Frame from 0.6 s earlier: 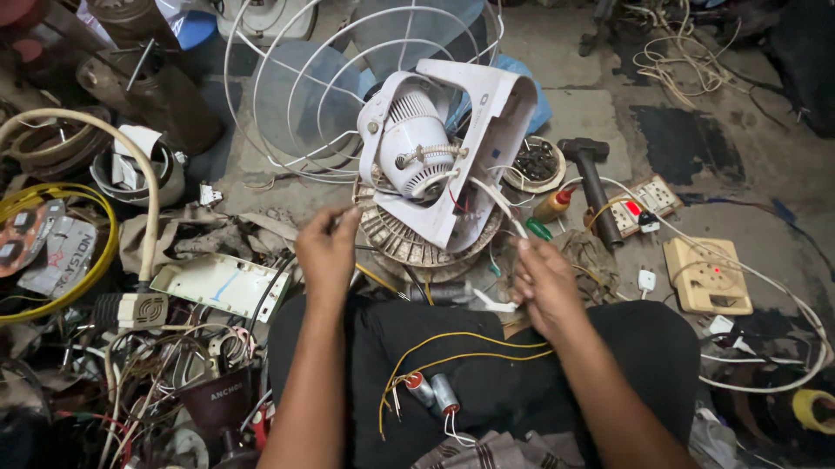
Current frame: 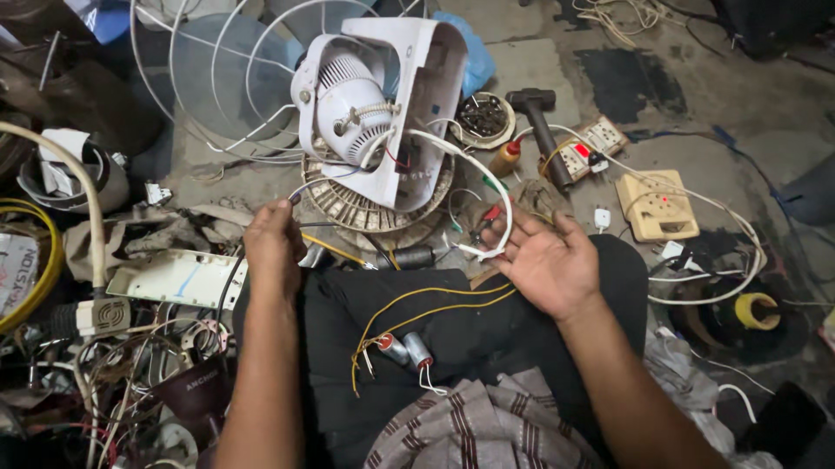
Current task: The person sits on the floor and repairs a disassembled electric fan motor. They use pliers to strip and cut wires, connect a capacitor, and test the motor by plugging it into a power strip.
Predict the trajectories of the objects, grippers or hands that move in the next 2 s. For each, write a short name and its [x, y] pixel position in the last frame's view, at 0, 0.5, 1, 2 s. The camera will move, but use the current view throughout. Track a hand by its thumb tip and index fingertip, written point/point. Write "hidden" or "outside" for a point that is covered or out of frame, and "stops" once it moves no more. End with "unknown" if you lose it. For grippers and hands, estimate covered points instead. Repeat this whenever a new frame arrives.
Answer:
white power cable: [485, 173] [487, 179] [474, 184] [738, 129]
left hand: [282, 201]/[289, 207] [286, 205]/[295, 205] [314, 211]/[322, 197] [217, 205]/[292, 181]
right hand: [560, 212]/[505, 207] [558, 215]/[504, 211] [523, 223]/[517, 225] [739, 238]/[732, 235]

